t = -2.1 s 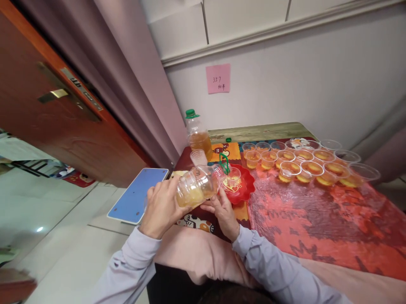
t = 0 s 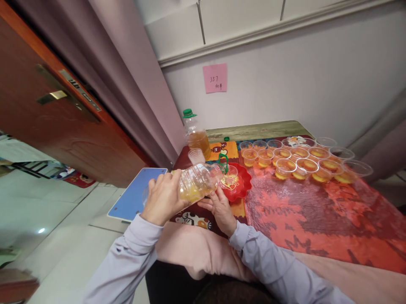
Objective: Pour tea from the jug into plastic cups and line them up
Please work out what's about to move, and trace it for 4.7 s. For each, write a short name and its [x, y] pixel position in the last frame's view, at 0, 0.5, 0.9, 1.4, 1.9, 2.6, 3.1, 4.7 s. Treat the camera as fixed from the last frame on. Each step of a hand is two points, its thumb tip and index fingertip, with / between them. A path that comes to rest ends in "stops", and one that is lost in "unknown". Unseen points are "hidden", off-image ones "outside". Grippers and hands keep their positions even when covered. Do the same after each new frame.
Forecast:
right hand: [210, 190]/[208, 185] [211, 190]/[208, 186] [211, 190]/[209, 186] [211, 190]/[208, 185] [210, 190]/[207, 186] [209, 191]/[207, 186] [212, 189]/[213, 178] [226, 178]/[231, 165]

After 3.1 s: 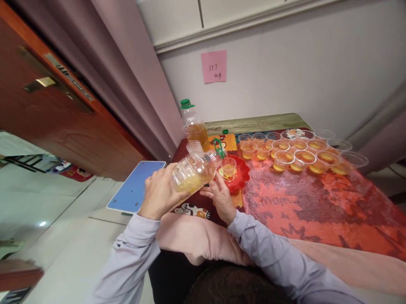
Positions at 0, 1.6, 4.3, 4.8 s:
open clear tea jug with green handle: [190, 173] hidden [176, 175] [175, 174]
clear plastic cup: hidden hidden [193, 151] [190, 136]
right hand: [210, 180]/[212, 169] [224, 169]/[230, 157] [196, 151]/[197, 153] [196, 137]/[198, 138]

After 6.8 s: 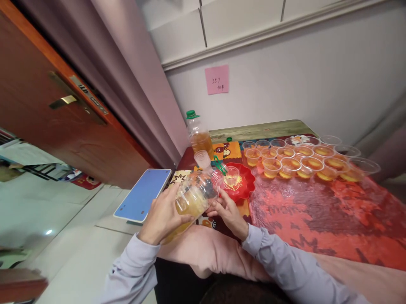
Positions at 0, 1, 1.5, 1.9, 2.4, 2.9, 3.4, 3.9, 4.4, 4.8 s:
left hand: [190, 214]/[184, 182] [189, 209]/[184, 179] [190, 206]/[188, 175] [191, 205]/[190, 174] [191, 205]/[190, 175] [191, 205]/[190, 176] [191, 205]/[189, 175] [190, 207]/[188, 175] [190, 206]/[189, 176] [190, 204]/[188, 177]
right hand: [211, 202]/[211, 188] [212, 197]/[209, 194] [213, 194]/[209, 194] stops

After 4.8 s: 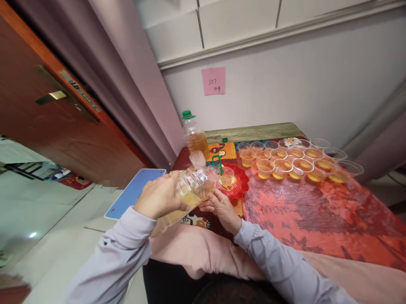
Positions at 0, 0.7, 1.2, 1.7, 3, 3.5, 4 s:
open clear tea jug with green handle: [188, 191] [188, 191] [188, 192] [189, 190] hidden [179, 177] hidden
clear plastic cup: [226, 177] [226, 177] [226, 177] [226, 177] [225, 178] [225, 178] [281, 172]
right hand: [207, 193]/[204, 192] [208, 194]/[204, 192] [208, 194]/[204, 193] [209, 193]/[205, 190] [225, 176]/[228, 164] [222, 180]/[226, 169] [272, 175]/[278, 165]

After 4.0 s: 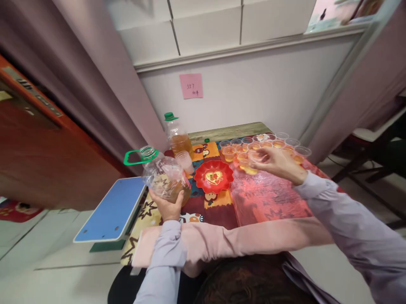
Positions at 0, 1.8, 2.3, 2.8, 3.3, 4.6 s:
clear plastic cup: [257, 159] [307, 167] stops
clear plastic cup: hidden [182, 161] [182, 160] [200, 152] [211, 175] [213, 173]
right hand: [251, 163]/[254, 155] [184, 161]/[185, 166] [185, 163]/[185, 162] [202, 156]/[204, 157] [214, 177]/[212, 172] [193, 187]/[190, 183]

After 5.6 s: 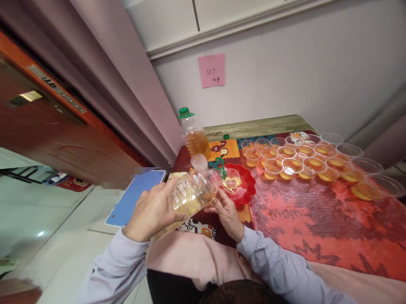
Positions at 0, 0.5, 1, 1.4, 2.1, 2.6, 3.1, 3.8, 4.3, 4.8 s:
open clear tea jug with green handle: [190, 195] [189, 196] [190, 194] [190, 195] [191, 193] [191, 194] [191, 194] [191, 192] [172, 186] [175, 182]
left hand: [181, 214]/[181, 178] [180, 212]/[182, 176] [181, 211]/[182, 175] [181, 212]/[182, 175] [180, 212]/[181, 176] [181, 212]/[182, 177] [181, 212]/[182, 177] [184, 211]/[180, 176] [185, 194]/[161, 190] [190, 196]/[165, 191]
right hand: [211, 198]/[209, 186] [212, 198]/[208, 188] [213, 197]/[210, 187] [213, 197]/[209, 189] [212, 197]/[209, 190] [212, 197]/[208, 189] [212, 197]/[208, 188] [214, 196]/[213, 182] [222, 201]/[212, 205] [221, 187]/[222, 183]

